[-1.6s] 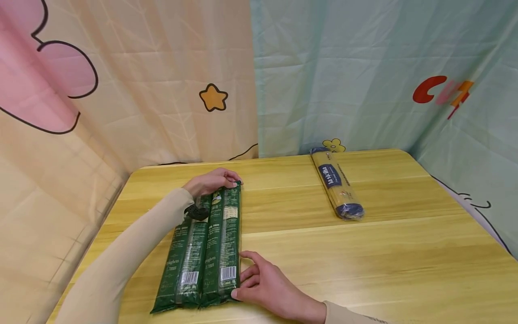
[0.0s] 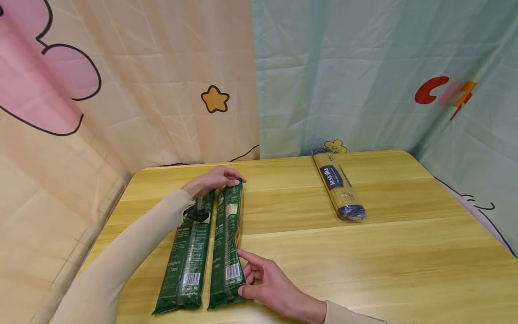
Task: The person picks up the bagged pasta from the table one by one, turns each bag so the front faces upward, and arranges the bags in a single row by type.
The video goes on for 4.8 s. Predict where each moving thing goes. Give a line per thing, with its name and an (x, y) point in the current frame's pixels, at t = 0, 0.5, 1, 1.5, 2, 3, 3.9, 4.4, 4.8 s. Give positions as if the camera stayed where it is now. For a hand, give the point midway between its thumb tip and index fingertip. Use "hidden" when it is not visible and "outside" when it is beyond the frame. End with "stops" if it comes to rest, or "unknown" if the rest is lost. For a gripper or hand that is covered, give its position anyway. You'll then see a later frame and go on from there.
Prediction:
left hand: (239, 182) (243, 189) (236, 191) (230, 189) (230, 190) (234, 196) (230, 192) stops

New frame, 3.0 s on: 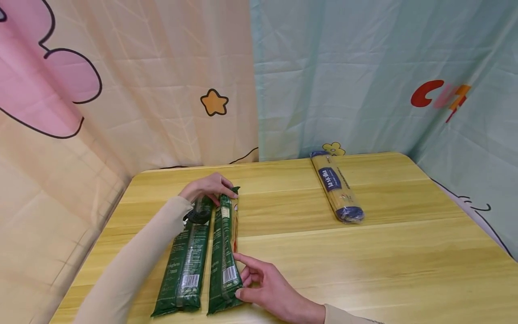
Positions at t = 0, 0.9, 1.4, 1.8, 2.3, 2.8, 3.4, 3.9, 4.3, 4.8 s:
left hand: (233, 198) (229, 193) (230, 191) (228, 190) (226, 187) (224, 186) (225, 191) (224, 190) stops

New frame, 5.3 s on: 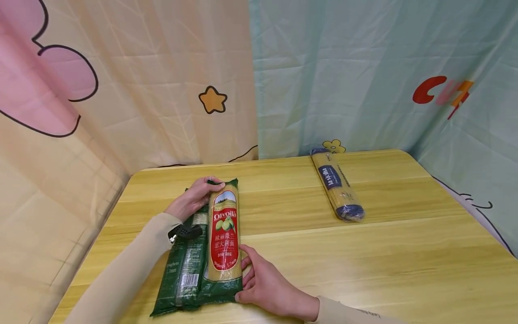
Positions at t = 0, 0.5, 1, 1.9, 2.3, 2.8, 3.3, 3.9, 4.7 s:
green Olivoilà spaghetti bag: (223, 239) (225, 242) (224, 244) (225, 246) (225, 246) (225, 247) (225, 246) (225, 247) (234, 234)
right hand: (232, 272) (233, 276) (233, 277) (233, 278) (232, 280) (233, 280) (233, 280) (233, 280) (242, 264)

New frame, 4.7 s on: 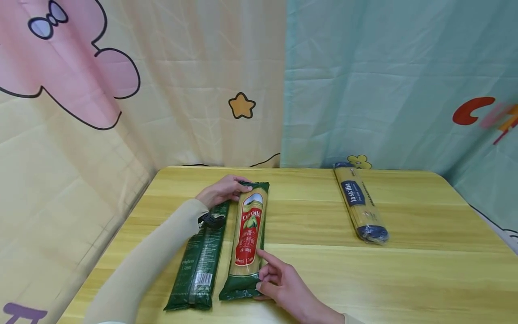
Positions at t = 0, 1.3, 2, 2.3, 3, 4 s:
green Olivoilà spaghetti bag: (248, 238) (301, 206) (309, 205) stops
left hand: (251, 188) (291, 170) (303, 170) (302, 171) (300, 171) (296, 171)
right hand: (254, 269) (317, 230) (316, 221) (317, 225) (318, 232) (316, 231)

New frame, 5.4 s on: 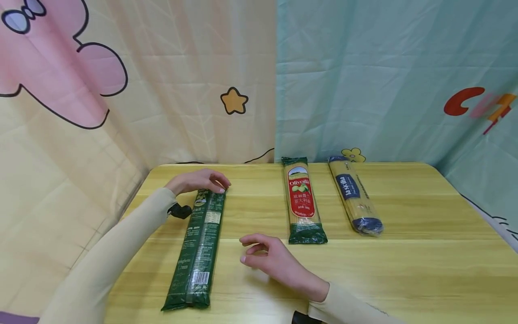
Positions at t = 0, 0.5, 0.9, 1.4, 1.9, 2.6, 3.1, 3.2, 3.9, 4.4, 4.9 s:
right hand: (237, 251) (211, 276) (207, 282) (207, 283) (207, 283) (204, 285) (204, 284) (204, 284) (205, 280) (206, 277) (203, 274)

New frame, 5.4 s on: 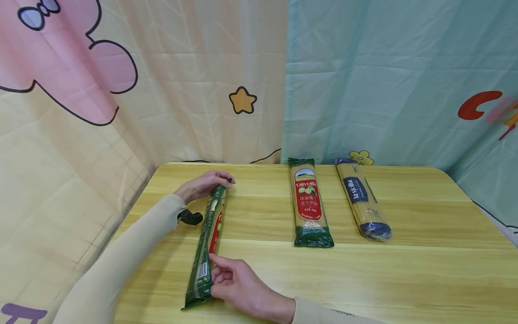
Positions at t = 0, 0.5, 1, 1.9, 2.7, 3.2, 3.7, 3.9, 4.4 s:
left hand: (230, 186) (232, 185) (230, 190) (222, 192) (221, 187) (220, 186) (216, 187) (213, 188) (211, 188)

